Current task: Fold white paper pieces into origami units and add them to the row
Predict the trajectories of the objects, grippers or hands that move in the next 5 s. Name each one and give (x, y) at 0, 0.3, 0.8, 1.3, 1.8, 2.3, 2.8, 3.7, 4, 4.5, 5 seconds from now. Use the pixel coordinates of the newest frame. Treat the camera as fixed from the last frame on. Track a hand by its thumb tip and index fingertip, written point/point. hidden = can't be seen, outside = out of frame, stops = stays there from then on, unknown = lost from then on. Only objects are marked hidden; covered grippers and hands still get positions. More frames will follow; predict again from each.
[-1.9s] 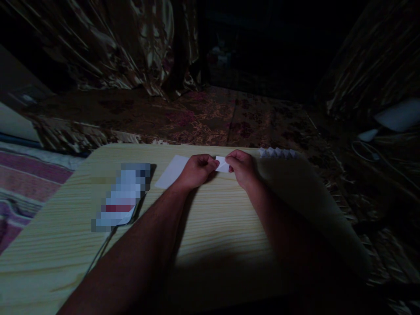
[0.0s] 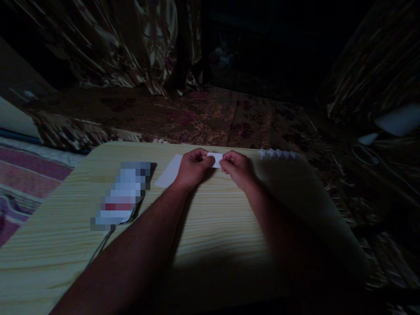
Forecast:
left hand: (216, 158)/(211, 160) (216, 160)/(212, 161) (220, 163)/(217, 164) (221, 165)/(217, 168) (222, 169)/(218, 171) (221, 171)/(218, 172) (220, 169)/(216, 170) (218, 164)/(213, 166) (218, 163)/(214, 165) (212, 158)/(212, 153) (213, 159)/(213, 153)

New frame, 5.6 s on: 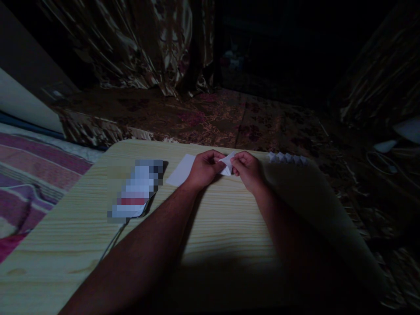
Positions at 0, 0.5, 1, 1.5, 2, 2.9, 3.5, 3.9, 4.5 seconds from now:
right hand: (232, 159)/(235, 161) (222, 168)/(232, 156) (233, 160)/(230, 156) (235, 161)/(231, 157) (236, 161)/(232, 162) (232, 163)/(232, 158) stops

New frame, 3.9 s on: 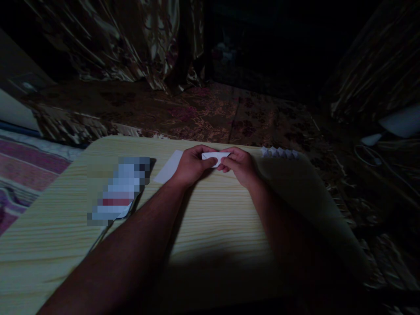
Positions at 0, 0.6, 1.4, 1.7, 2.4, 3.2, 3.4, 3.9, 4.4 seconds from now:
right hand: (221, 159)/(221, 155) (221, 156)/(225, 156) (221, 156)/(226, 158) (219, 158)/(223, 154) (223, 156)/(225, 157) (226, 153)/(227, 156) (228, 151)/(230, 152) (226, 154)/(227, 158) (223, 157)/(225, 159)

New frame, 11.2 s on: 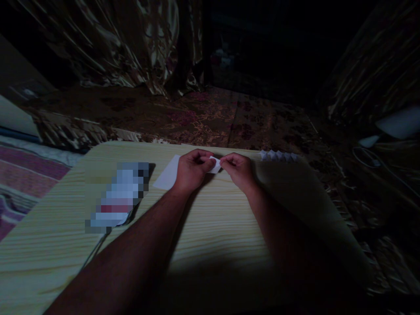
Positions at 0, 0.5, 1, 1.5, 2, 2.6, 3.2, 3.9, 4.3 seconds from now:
left hand: (216, 160)/(213, 156) (216, 160)/(213, 158) (215, 160)/(212, 158) (218, 161)/(215, 161) (216, 160)/(214, 162) (213, 160)/(214, 162) (219, 163)/(214, 167) (217, 162)/(213, 165) (214, 162)/(213, 163)

